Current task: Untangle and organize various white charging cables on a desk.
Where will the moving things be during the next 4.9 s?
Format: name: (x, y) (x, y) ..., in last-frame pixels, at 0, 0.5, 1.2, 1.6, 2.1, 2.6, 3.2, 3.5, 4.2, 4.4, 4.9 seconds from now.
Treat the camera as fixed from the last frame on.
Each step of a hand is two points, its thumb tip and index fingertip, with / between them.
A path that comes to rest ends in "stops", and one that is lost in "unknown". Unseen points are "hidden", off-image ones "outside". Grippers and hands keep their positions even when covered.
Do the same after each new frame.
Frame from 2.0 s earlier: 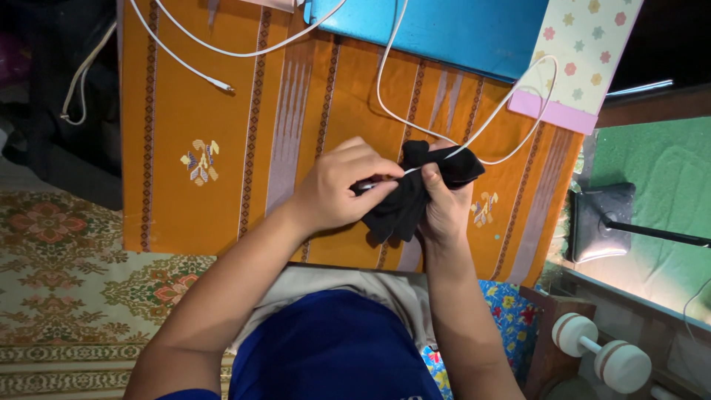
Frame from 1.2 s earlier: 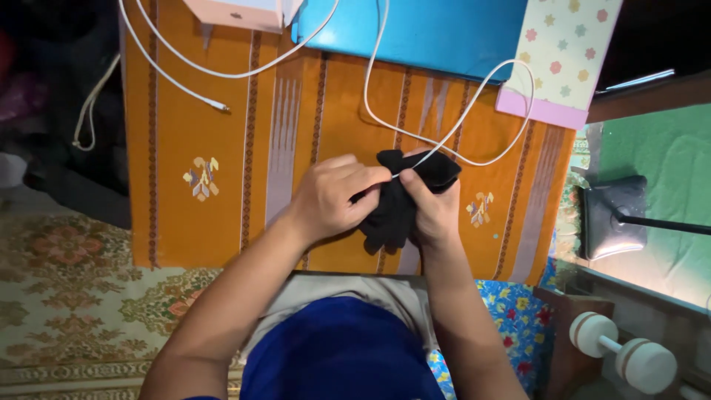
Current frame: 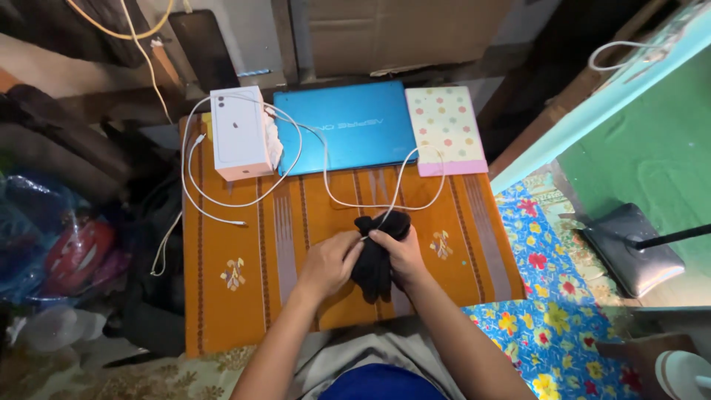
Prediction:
white charging cable: (400, 178) (411, 214) (392, 208) (401, 213) (387, 191) (388, 195) (411, 197) (421, 203) (419, 264) (380, 279) (352, 221)
black glove: (375, 253) (392, 255) (376, 264) (429, 230) (373, 227) (381, 254) (393, 246) (432, 248) (562, 251) (579, 258) (557, 241)
left hand: (358, 245)/(358, 235) (355, 269)/(367, 249) (357, 271)/(360, 257) (348, 245)/(353, 237) (347, 247)/(353, 246) (356, 240)/(359, 231) (375, 267)/(382, 249) (357, 286)/(367, 262) (162, 297)/(168, 288) (106, 316)/(110, 304) (91, 258)/(111, 262)
right hand: (372, 234)/(375, 222) (408, 226)/(404, 218) (366, 262)/(368, 237) (435, 224)/(441, 208) (370, 251)/(358, 218) (397, 241)/(386, 234) (389, 233)/(387, 233) (456, 211)/(440, 225) (640, 239)/(610, 244) (652, 246)/(633, 251) (629, 232)/(606, 228)

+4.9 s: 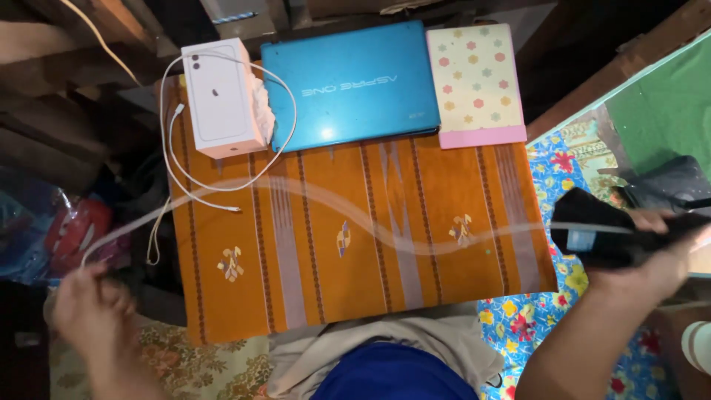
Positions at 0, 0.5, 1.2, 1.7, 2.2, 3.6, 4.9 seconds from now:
white charging cable: (361, 220) (337, 124) (341, 123) (343, 137) (332, 140) (324, 149) (341, 131)
black glove: (605, 231) (461, 236) (402, 261) (395, 259) (392, 257) (391, 240) (410, 247)
left hand: (73, 270)/(97, 271) (304, 234)/(309, 235) (308, 237)/(267, 220) (336, 242)/(335, 239) (358, 259)/(356, 254) (372, 220)/(367, 202) (380, 242)/(378, 234)
right hand: (703, 227)/(675, 222) (531, 222)/(491, 201) (428, 224)/(412, 217) (402, 236)/(398, 224) (393, 228)/(388, 220) (403, 209)/(403, 187) (419, 196)/(396, 207)

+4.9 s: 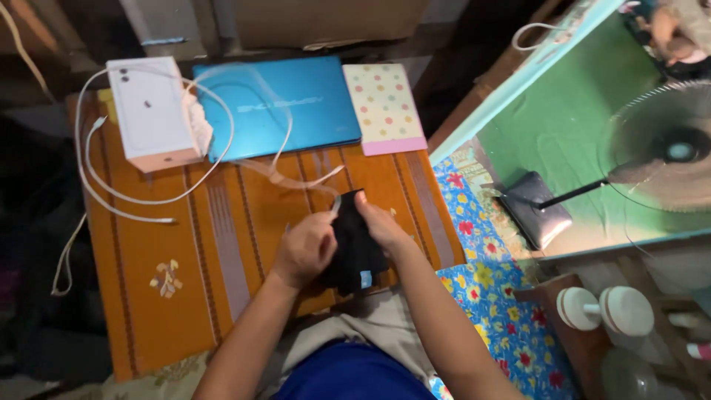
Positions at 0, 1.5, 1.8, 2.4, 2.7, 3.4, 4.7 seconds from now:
white charging cable: (287, 139) (412, 147) (377, 232) (388, 237) (358, 244) (302, 256) (270, 377)
black glove: (355, 244) (404, 192) (414, 188) (443, 184) (391, 207) (407, 248) (396, 254)
left hand: (333, 232)/(331, 222) (314, 284)/(303, 286) (236, 290)/(227, 291) (255, 218)/(239, 203) (362, 289)/(349, 239) (224, 261)/(204, 234) (254, 262)/(256, 252)
right hand: (359, 196)/(339, 211) (419, 194)/(409, 196) (453, 191)/(443, 195) (459, 201)/(448, 206) (378, 235)/(376, 234) (452, 210)/(436, 215) (408, 223)/(400, 229)

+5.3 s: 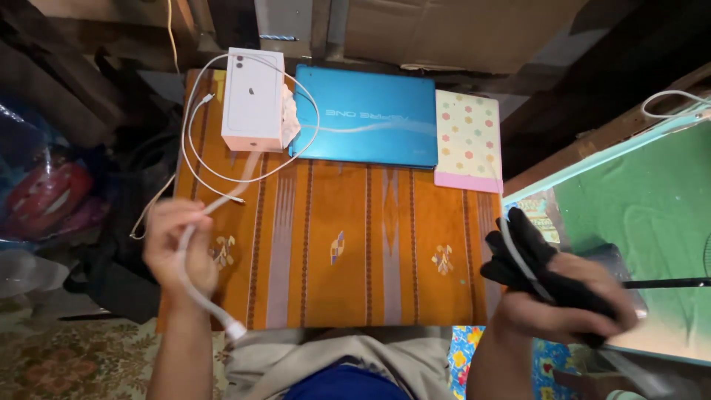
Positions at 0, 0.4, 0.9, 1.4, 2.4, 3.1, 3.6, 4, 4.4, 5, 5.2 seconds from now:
white charging cable: (339, 130) (346, 132) (361, 129) (354, 134) (383, 127) (391, 125) (383, 146) (387, 175) (385, 173) (393, 189) (387, 205)
black glove: (542, 278) (430, 261) (427, 255) (426, 256) (453, 250) stops
left hand: (211, 221)/(203, 217) (298, 248)/(306, 235) (300, 234)/(318, 205) (297, 282)/(319, 275) (319, 237)/(320, 205) (304, 231)/(292, 202) (353, 270)/(348, 242) (385, 284)/(395, 274) (398, 310)/(416, 300) (374, 286)/(402, 276) (372, 276)/(387, 264)
right hand: (600, 324)/(589, 282) (378, 266)/(400, 244) (369, 264)/(401, 232) (429, 240)/(431, 236) (350, 279)/(354, 274) (400, 264)/(400, 245) (395, 308)/(383, 317) (442, 328)/(434, 334) (419, 279)/(411, 268) (441, 351)/(430, 367) (499, 341)/(488, 353)

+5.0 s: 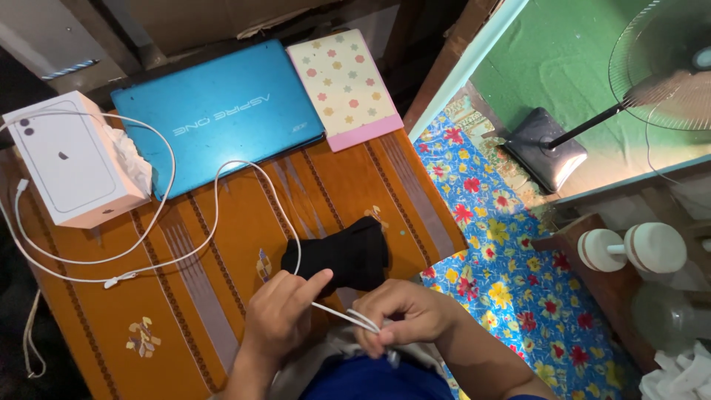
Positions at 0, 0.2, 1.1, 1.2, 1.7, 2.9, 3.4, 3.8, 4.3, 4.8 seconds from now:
white charging cable: (269, 187) (268, 210) (288, 245) (290, 247) (279, 265) (328, 335) (372, 274) (335, 325) (335, 278) (332, 284)
left hand: (308, 289)/(326, 270) (299, 284)/(302, 269) (325, 312)/(342, 285) (326, 312)/(344, 286) (328, 329)/(329, 306) (308, 319)/(300, 300) (321, 339)/(336, 314) (299, 313)/(299, 292) (319, 307)/(316, 278) (326, 322)/(320, 311)
right hand: (384, 337)/(385, 350) (438, 294)/(433, 310) (381, 261)/(373, 258) (381, 264)/(372, 262) (343, 309)/(341, 312) (362, 343)/(367, 355) (372, 278)/(368, 279) (353, 341)/(353, 344) (355, 297)/(339, 290) (333, 311)/(325, 299)

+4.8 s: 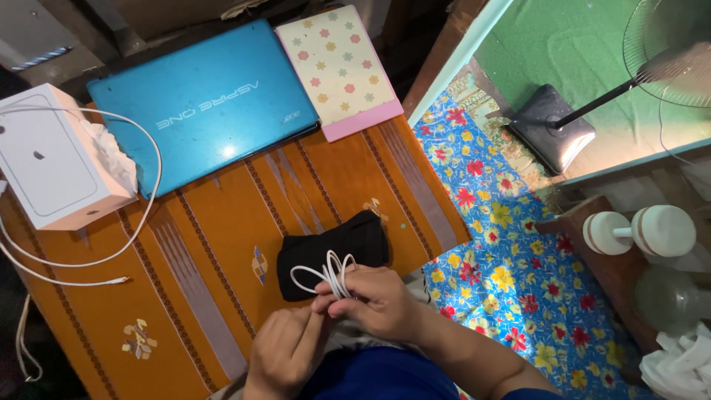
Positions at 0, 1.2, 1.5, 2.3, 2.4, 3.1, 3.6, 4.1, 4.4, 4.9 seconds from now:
white charging cable: (331, 278) (320, 314) (326, 317) (283, 212) (286, 211) (276, 203) (276, 206) (261, 203) (261, 207) (269, 209)
left hand: (325, 316)/(318, 306) (332, 344)/(313, 324) (327, 338)/(311, 317) (268, 208)/(269, 194) (262, 207)/(264, 189) (265, 207)/(257, 191) (264, 207)/(257, 197) (264, 204)/(248, 208) (269, 212)/(250, 215) (272, 211)/(261, 198)
right hand: (332, 306)/(324, 294) (335, 338)/(332, 329) (334, 336)/(324, 322) (291, 214)/(286, 205) (292, 211)/(288, 203) (292, 199)/(286, 189) (283, 197)/(285, 192) (293, 191)/(290, 157) (299, 195)/(295, 184) (284, 218)/(279, 207)

